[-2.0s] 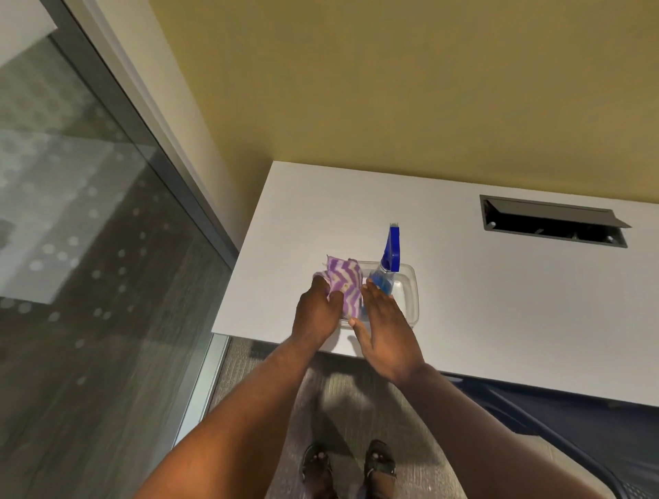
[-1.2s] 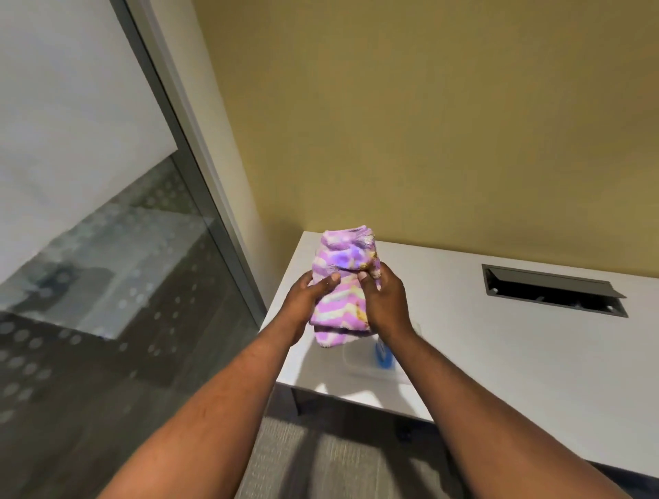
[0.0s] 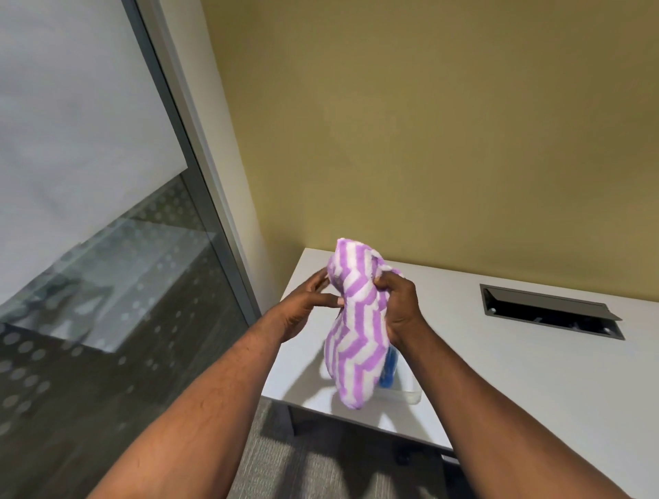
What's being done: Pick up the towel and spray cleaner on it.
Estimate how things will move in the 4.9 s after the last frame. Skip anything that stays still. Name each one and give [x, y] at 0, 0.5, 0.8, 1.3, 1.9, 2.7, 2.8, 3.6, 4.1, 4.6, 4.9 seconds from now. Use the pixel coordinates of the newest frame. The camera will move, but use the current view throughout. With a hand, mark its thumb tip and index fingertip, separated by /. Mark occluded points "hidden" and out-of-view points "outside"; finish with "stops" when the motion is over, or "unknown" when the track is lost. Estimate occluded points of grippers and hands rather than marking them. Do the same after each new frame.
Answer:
purple and white zigzag towel: [357, 319] [339, 305] [347, 304] [355, 327] [340, 330] [340, 262] [346, 241] [351, 176] [348, 185] [347, 190] [351, 185]
blue cleaner spray bottle: [389, 360] [389, 360] [389, 360] [389, 360] [389, 360] [407, 306] [410, 299] [437, 260] [418, 292] [441, 296] [433, 323]
left hand: [349, 305]/[344, 273] [331, 279]/[326, 275] [336, 277]/[287, 242] [347, 323]/[337, 311] [328, 324]/[324, 316] [329, 260]/[332, 251] [334, 239]/[338, 228] [336, 172]/[341, 160] [335, 177]/[338, 168] [328, 184]/[331, 174] [330, 179]/[332, 168]
right hand: [372, 287]/[366, 283] [364, 289]/[375, 274] [373, 286]/[372, 274] [380, 320]/[380, 313] [381, 341]/[407, 312] [398, 264]/[404, 271] [394, 245]/[403, 256] [418, 170]/[428, 191] [379, 210]/[386, 225] [434, 208]/[446, 231] [411, 245]/[427, 261]

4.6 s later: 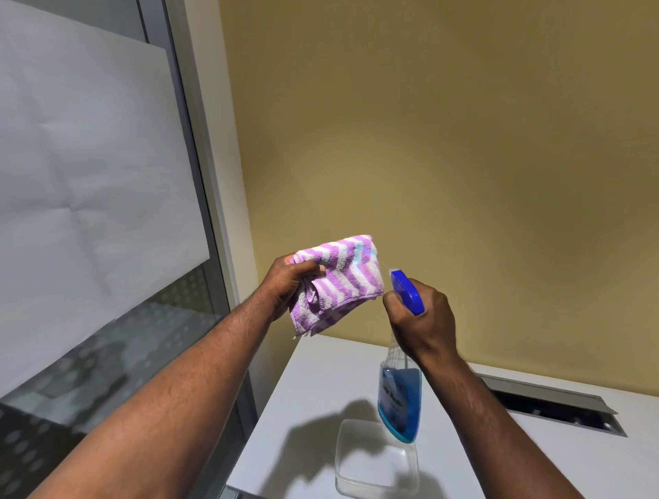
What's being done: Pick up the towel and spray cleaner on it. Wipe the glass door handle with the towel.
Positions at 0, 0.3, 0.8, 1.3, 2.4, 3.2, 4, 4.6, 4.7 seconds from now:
purple and white zigzag towel: [336, 281] [338, 278] [336, 283] [341, 295] [346, 399] [357, 394] [305, 406] outside outside
blue cleaner spray bottle: [402, 362] [398, 385] [399, 374] [393, 376] [397, 427] [401, 445] stops
left hand: [322, 276]/[325, 269] [323, 273]/[326, 265] [321, 278]/[324, 269] [328, 289]/[330, 283] [335, 388]/[337, 381] [344, 386]/[346, 378] [286, 397]/[287, 379] outside outside
right hand: [394, 296]/[404, 313] [380, 323]/[392, 335] [390, 315]/[399, 327] [380, 318]/[388, 331] [389, 392]/[401, 393] [398, 391]/[417, 381] [322, 380]/[320, 366] outside outside

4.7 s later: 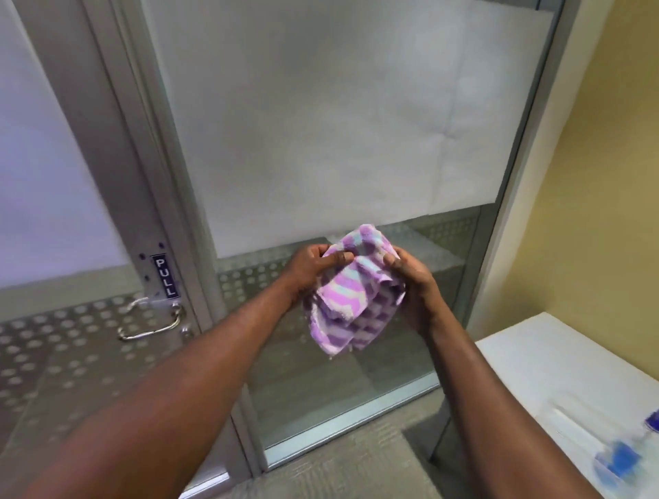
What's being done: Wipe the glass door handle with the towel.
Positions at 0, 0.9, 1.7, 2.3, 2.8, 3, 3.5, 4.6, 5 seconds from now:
purple and white zigzag towel: [356, 289] [180, 290] [167, 249] [167, 289] [162, 283] [160, 278] [162, 289] [153, 279] [161, 277]
left hand: [351, 260]/[348, 263] [152, 265]/[150, 268] [120, 195]/[127, 166] stops
right hand: [382, 259]/[368, 255] [176, 279]/[181, 275] [156, 263]/[151, 243] [156, 311]/[147, 291] [155, 302]/[136, 290] [152, 291]/[140, 277] [155, 297]/[140, 287] [151, 275]/[153, 266] [153, 290]/[140, 282]

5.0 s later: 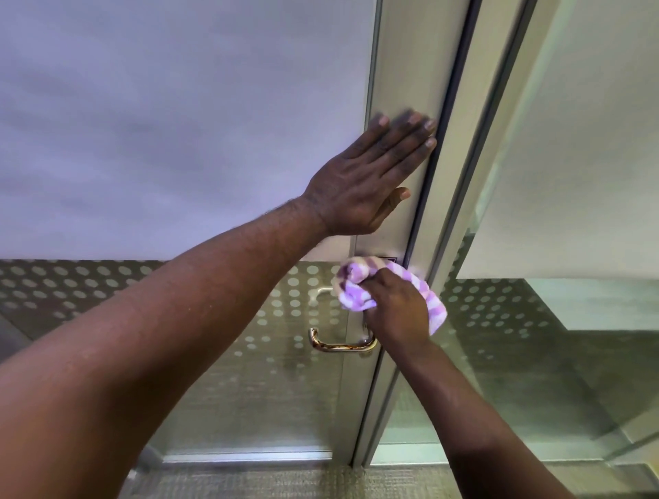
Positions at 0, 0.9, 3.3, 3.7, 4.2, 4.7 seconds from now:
purple and white zigzag towel: [388, 289] [400, 291] hidden [380, 353] [383, 358] [408, 339]
right hand: [374, 303]/[361, 287] [394, 312]/[384, 288] unknown

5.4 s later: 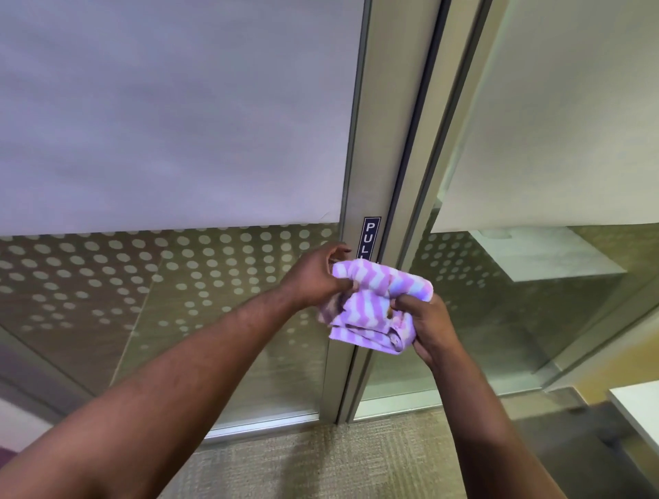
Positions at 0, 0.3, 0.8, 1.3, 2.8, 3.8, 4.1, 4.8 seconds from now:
purple and white zigzag towel: [375, 306] [427, 260] [371, 283] [334, 294] [375, 281] [327, 310] [364, 314] [367, 282]
left hand: [353, 284]/[349, 254] [343, 191]/[349, 166] [343, 189]/[357, 153] [339, 185]/[354, 152] stops
right hand: [392, 307]/[386, 294] [422, 280]/[443, 254] [364, 306]/[357, 285] [327, 342]/[312, 303] [361, 303]/[349, 280] [326, 318]/[325, 295] [375, 319]/[372, 307] [333, 303]/[335, 304]

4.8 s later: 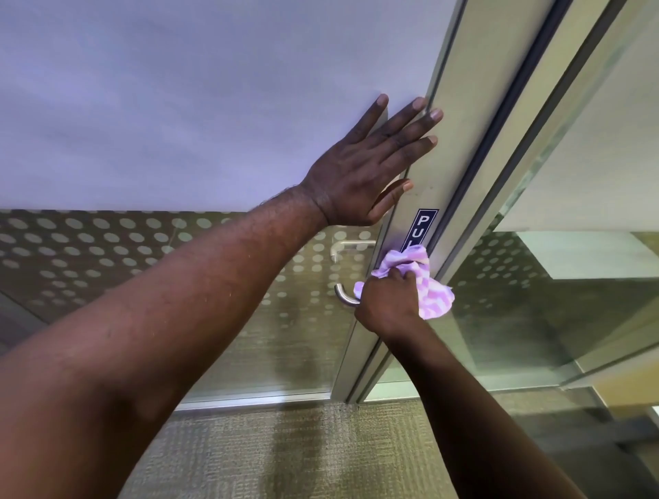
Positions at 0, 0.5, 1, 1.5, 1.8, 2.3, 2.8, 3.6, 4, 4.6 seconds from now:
purple and white zigzag towel: [410, 283] [417, 274] [417, 276] [415, 276] [421, 278] [422, 277] [450, 336] [438, 355] [425, 346] [451, 203]
left hand: [405, 169]/[424, 124] [406, 169]/[425, 125] [404, 169]/[420, 126] [410, 170]/[424, 121] [411, 173]/[423, 117] [415, 176]/[430, 115] [395, 239]/[394, 205] [417, 335]/[411, 327] [395, 341]/[406, 310] [373, 167]/[414, 132]
right hand: [369, 304]/[371, 304] [372, 293]/[380, 296] [374, 300]/[376, 304] [379, 312]/[377, 306] [404, 311]/[395, 284] [403, 305]/[394, 288] [478, 339]/[452, 318] [456, 348]/[449, 324] [420, 368]/[432, 317] [444, 227]/[457, 190]

